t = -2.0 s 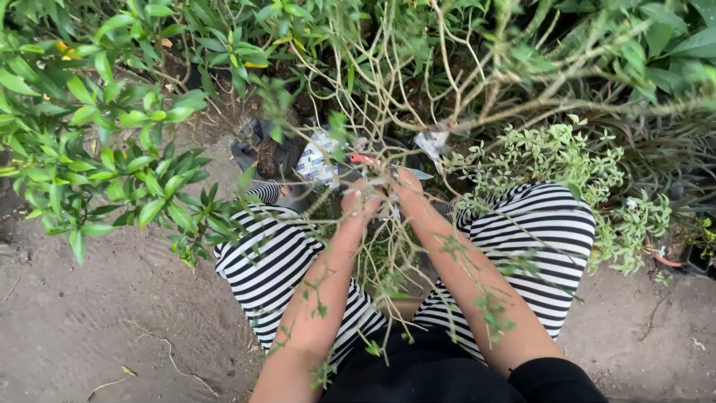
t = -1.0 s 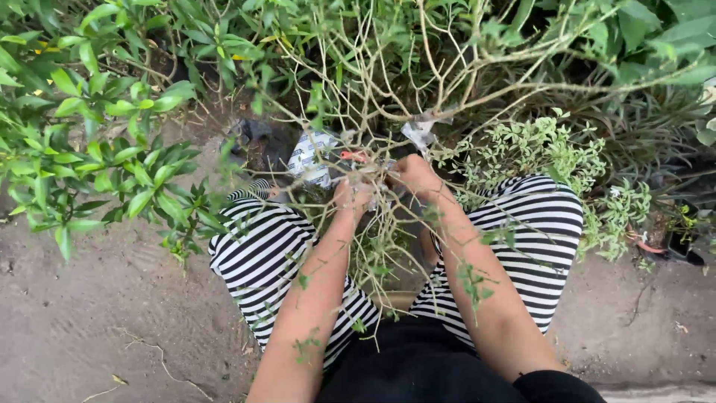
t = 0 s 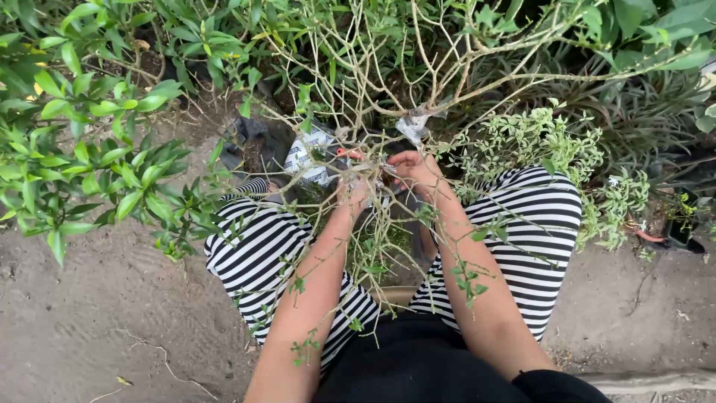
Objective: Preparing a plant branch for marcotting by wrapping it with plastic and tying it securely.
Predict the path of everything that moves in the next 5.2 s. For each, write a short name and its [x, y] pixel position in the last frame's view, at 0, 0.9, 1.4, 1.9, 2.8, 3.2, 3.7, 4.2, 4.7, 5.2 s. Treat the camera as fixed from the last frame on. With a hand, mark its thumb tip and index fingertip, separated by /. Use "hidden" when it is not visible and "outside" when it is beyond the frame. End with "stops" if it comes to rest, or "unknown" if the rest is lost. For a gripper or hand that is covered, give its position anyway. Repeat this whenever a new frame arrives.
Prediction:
clear plastic tying strip: [383, 179] [384, 174] [384, 173] [383, 175] [382, 191] [381, 189] [380, 190] [375, 192] [376, 195] [382, 192]
left hand: [370, 173]/[368, 172] [384, 193]/[374, 181] [384, 182]/[381, 176] [376, 187]/[373, 176] [380, 188]/[384, 181] [373, 178]/[374, 180] [361, 180]/[366, 178] [358, 179]/[360, 178] [374, 191]/[375, 182] [352, 182]/[364, 174]
right hand: [394, 171]/[390, 164] [405, 163]/[403, 159] [396, 166]/[395, 162] [404, 158]/[401, 158] [401, 181]/[399, 179] [394, 185]/[393, 180] [391, 178]/[394, 171] [394, 181]/[389, 172] [389, 184]/[390, 173] [390, 186]/[389, 175]

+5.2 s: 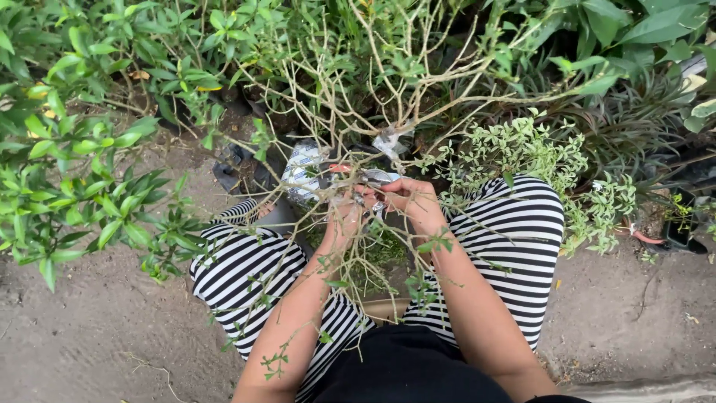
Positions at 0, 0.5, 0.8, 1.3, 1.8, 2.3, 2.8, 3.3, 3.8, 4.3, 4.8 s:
clear plastic tying strip: [377, 207] [371, 198] [371, 198] [381, 166] [377, 166] [379, 167] [384, 155] [372, 162] [371, 153] [361, 153] [355, 156]
left hand: [351, 196]/[362, 187] [314, 198]/[316, 205] [331, 187]/[346, 167] [358, 166]/[361, 155] [362, 161]/[365, 144] [368, 166]/[368, 146] [358, 154]/[362, 145] [359, 154]/[364, 150] [356, 151]/[356, 160] [352, 149]/[358, 132] [352, 152]/[356, 142]
right hand: [386, 199]/[385, 189] [398, 150]/[399, 139] [383, 147]/[381, 136] [390, 162]/[375, 142] [380, 157]/[378, 148] [379, 153]/[378, 152] [419, 173]/[408, 180] [386, 167]/[370, 146] [374, 147]/[361, 138] [373, 151]/[368, 143] [373, 158]/[367, 147]

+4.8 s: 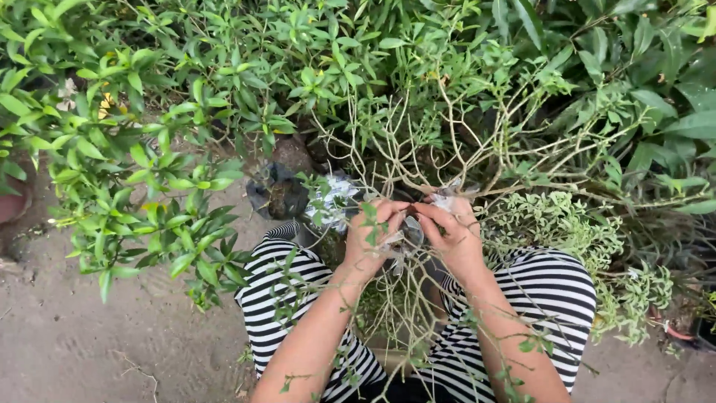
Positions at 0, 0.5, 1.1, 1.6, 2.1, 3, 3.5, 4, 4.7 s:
clear plastic tying strip: [411, 226] [408, 226] [407, 220] [416, 217] [420, 222] [422, 219] [466, 205] [477, 203] [426, 225]
right hand: [419, 219]/[416, 208] [418, 224]/[415, 209] [422, 228]/[407, 213] [424, 219]/[418, 209] [406, 221]/[417, 217] [426, 229]/[436, 226] [523, 193]/[526, 189] [534, 189]/[536, 189] [479, 201]/[477, 193]

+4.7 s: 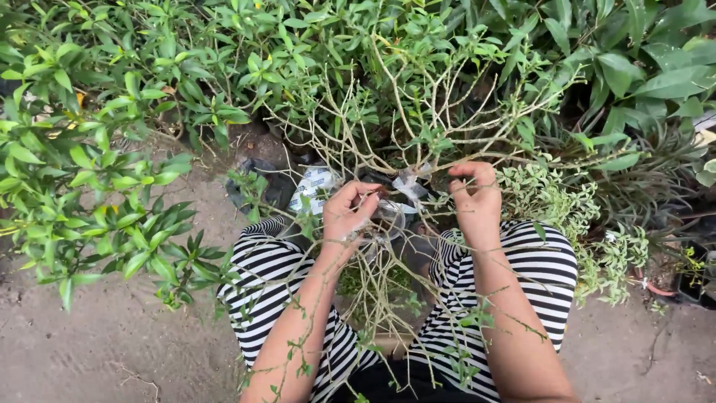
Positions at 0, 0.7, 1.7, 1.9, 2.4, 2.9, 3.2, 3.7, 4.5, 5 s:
clear plastic tying strip: [403, 208] [400, 207] [429, 209] [436, 209] [439, 190] [529, 108] [382, 178] [388, 179] [393, 181] [457, 149]
left hand: [378, 195]/[378, 187] [378, 195]/[379, 188] [371, 192]/[372, 193] [372, 193]/[374, 192] [375, 193]/[375, 189] [373, 196]/[377, 188] [374, 194]/[377, 188] [377, 199]/[379, 192] [380, 200]/[383, 196] [371, 209]/[373, 200]
right hand: [455, 180]/[452, 172] [428, 224]/[423, 218] [469, 207]/[459, 190] [490, 201]/[485, 198] [503, 160]/[503, 153] [551, 127]/[558, 114] [399, 177]/[388, 167] [402, 169]/[388, 158] [407, 157]/[408, 164] [553, 80]/[554, 79]

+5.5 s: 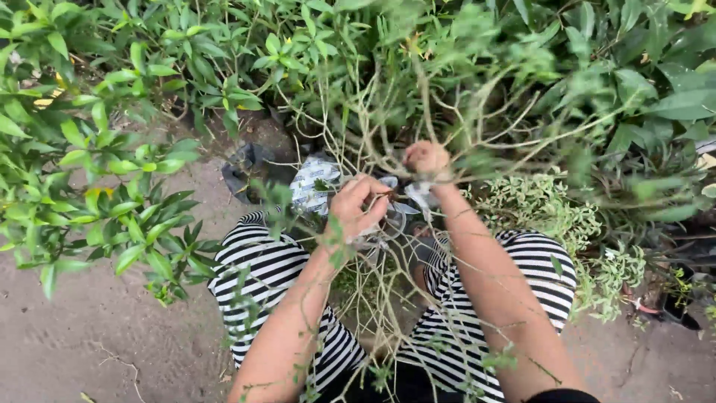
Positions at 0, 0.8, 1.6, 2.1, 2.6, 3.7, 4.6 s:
clear plastic tying strip: [392, 185] [388, 183] [399, 179] [438, 158] [441, 157] [419, 174] [436, 171]
right hand: [413, 157]/[408, 156] [400, 165]/[398, 155] [412, 161]/[414, 165] [513, 108]/[505, 108] [559, 101]/[562, 102] [457, 128]/[453, 125] [495, 120]/[494, 95]

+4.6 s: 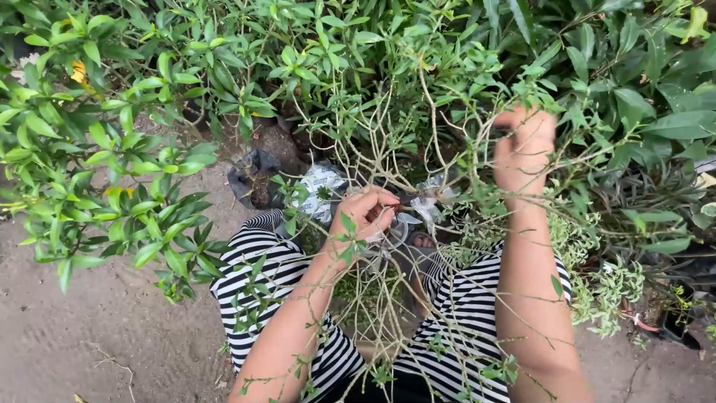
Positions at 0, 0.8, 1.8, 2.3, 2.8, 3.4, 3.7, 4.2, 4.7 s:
clear plastic tying strip: [439, 182] [402, 175] [398, 193] [392, 198] [393, 204] [396, 202] [393, 201] [398, 194] [406, 195]
left hand: [395, 207]/[398, 199] [385, 205]/[392, 196] [380, 200]/[386, 192] [384, 201]/[381, 201] [390, 209]/[388, 202] [381, 203]/[387, 196] [380, 205]/[386, 197] [389, 208]/[389, 199] [388, 211]/[388, 200]
right hand: [497, 135]/[496, 111] [405, 177]/[406, 177] [420, 186]/[401, 189] [394, 186]/[392, 188] [392, 206]/[393, 195] [399, 196]/[398, 193] [394, 196]/[397, 197] [412, 178]/[408, 185] [441, 168]/[417, 174]

